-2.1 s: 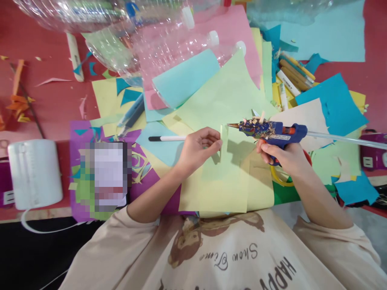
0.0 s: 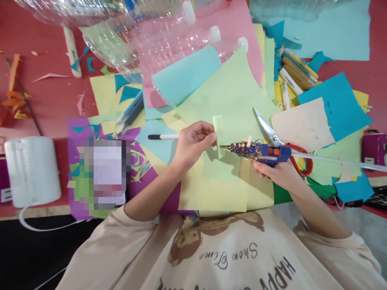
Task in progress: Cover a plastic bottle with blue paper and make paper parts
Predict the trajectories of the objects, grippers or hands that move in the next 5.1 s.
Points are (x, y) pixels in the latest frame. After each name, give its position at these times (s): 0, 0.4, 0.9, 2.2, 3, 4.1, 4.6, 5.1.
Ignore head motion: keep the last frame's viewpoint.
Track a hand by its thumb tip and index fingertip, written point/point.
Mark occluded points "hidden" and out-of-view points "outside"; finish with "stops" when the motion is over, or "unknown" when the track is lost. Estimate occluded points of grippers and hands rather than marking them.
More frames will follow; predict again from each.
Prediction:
blue hot glue gun: (262, 151) (260, 156) (261, 157) (299, 123) hidden (329, 126) stops
thin light green paper roll: (217, 136) (215, 133) (214, 133) (223, 143) (222, 141) (220, 138) (214, 132) (219, 130)
white craft knife: (286, 96) (286, 96) (286, 96) (286, 96) (286, 96) (278, 89) (295, 68) (295, 68)
left hand: (219, 136)/(213, 135) (214, 132)/(211, 131) (214, 131)/(211, 131) (224, 146)/(219, 141) (223, 142)/(218, 140) (223, 138)/(214, 137) (215, 130)/(209, 132) (218, 132)/(210, 132)
right hand: (254, 163)/(261, 171) (255, 167)/(261, 174) (256, 168)/(263, 174) (290, 134)/(291, 132) unknown

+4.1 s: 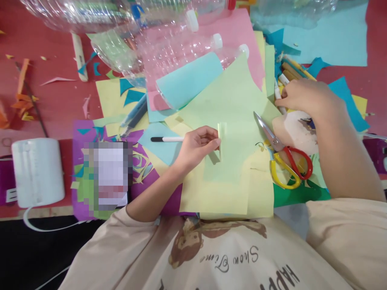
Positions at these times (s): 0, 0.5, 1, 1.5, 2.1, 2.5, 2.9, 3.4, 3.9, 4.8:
thin light green paper roll: (221, 141) (215, 135) (221, 133) (226, 138) (226, 141) (228, 140) stops
white craft knife: (278, 93) (296, 74) stops
left hand: (225, 141)/(216, 140) (217, 133)/(211, 134) (220, 135)/(212, 134) (226, 142)/(217, 139) (226, 145)/(219, 117) (226, 145)/(220, 119) (227, 147)/(232, 137) (228, 147)/(233, 137) (228, 145)/(232, 139) (224, 141)/(229, 138)
right hand: (274, 100)/(290, 105) (247, 111)/(244, 109) (229, 143)/(234, 140) (233, 144)/(234, 144) (233, 144)/(235, 146) (234, 142)/(235, 141) (236, 141)/(236, 140) (236, 140)/(236, 142) (236, 140)/(237, 144) (238, 141)/(236, 138)

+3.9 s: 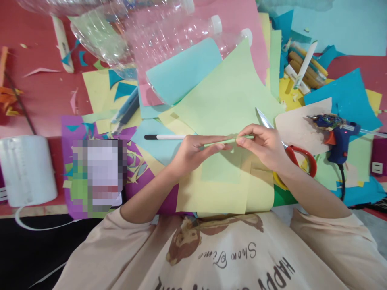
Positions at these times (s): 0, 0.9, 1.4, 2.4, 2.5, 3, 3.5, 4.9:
thin light green paper roll: (228, 141) (228, 139) (224, 139) (224, 134) (212, 125) (208, 128) stops
small light green paper rectangle: (221, 166) (221, 166) (221, 166) (221, 166) (221, 166) (222, 163) (226, 150) (226, 154)
left hand: (226, 145)/(231, 138) (222, 141)/(228, 138) (221, 137)/(225, 140) (215, 132)/(215, 131) (210, 126)/(208, 123) (206, 125)/(208, 116) (223, 137)/(222, 135) (217, 138)/(223, 136)
right hand: (236, 140)/(236, 144) (237, 141)/(235, 138) (237, 142)/(226, 136) (234, 139)/(244, 140) (231, 143)/(242, 141) (234, 146)/(237, 148) (236, 139)/(236, 133) (235, 140)/(231, 137)

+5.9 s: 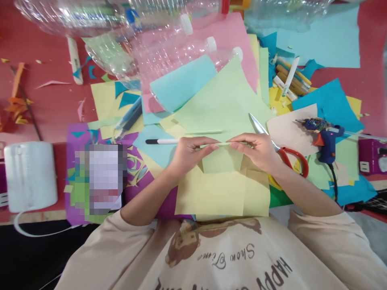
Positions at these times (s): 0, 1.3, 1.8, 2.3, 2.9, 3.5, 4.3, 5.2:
left hand: (221, 145)/(221, 146) (220, 145)/(219, 140) (220, 146)/(221, 144) (214, 138)/(214, 138) (220, 145)/(220, 143) (219, 147)/(221, 146) (219, 143)/(220, 140) (218, 141)/(216, 139)
right hand: (230, 144)/(226, 146) (230, 143)/(227, 143) (228, 146)/(226, 147) (235, 138)/(231, 136) (229, 145)/(225, 144) (227, 148)/(224, 147) (229, 144)/(225, 141) (231, 142)/(228, 139)

